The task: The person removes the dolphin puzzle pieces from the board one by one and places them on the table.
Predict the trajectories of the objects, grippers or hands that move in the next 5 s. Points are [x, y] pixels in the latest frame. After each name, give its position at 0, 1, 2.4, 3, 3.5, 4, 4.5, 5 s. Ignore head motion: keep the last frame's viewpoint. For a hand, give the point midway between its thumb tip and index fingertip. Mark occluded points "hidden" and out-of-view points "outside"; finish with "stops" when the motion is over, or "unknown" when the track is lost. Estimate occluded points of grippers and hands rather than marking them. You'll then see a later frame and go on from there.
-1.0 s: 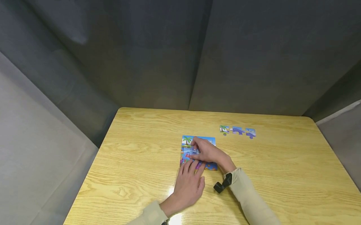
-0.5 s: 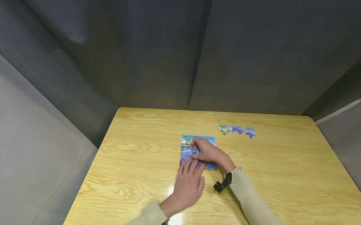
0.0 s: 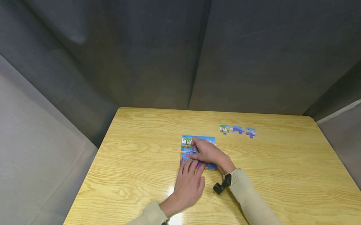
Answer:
blue water puzzle piece: [188, 150] [188, 150] [189, 152] [193, 151] [208, 145] [225, 140] stops
right hand: [195, 150] [195, 147] [197, 151] [200, 149] [214, 144] [231, 141] stops

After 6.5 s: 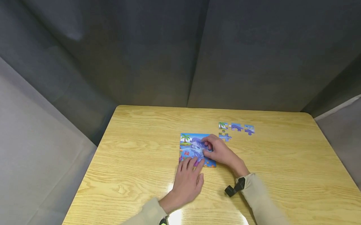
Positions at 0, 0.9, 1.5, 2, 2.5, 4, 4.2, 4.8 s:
dolphin face puzzle piece: [197, 149] [196, 148] [196, 148] [196, 147] [196, 147] [214, 144] [220, 143] [237, 140]
right hand: [207, 145] [205, 148] [203, 147] [202, 147] [203, 148] [221, 144] [226, 143] [244, 140]

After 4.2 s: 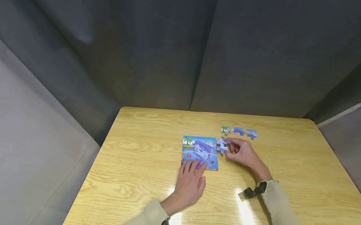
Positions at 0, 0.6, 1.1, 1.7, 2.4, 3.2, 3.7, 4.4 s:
dolphin face puzzle piece: [222, 146] [240, 143] stops
right hand: [229, 146] [246, 144] [247, 143] [247, 142] [243, 145] [218, 151] stops

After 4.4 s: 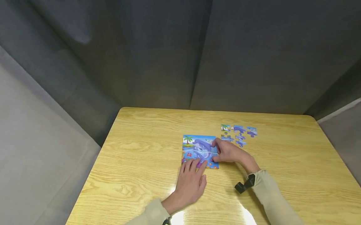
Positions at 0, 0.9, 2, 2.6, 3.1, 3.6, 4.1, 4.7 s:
blue dolphin body puzzle piece: [212, 151] [211, 150] [211, 151] [211, 151] [212, 151] [213, 150] [215, 150] [229, 146]
right hand: [217, 152] [216, 150] [215, 152] [216, 152] [219, 151] [220, 151] [223, 151] [236, 147]

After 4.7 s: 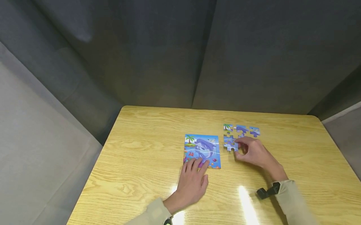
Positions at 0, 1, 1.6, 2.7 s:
blue dolphin body puzzle piece: [232, 146] [256, 142] stops
right hand: [239, 147] [262, 144] [261, 143] [228, 151]

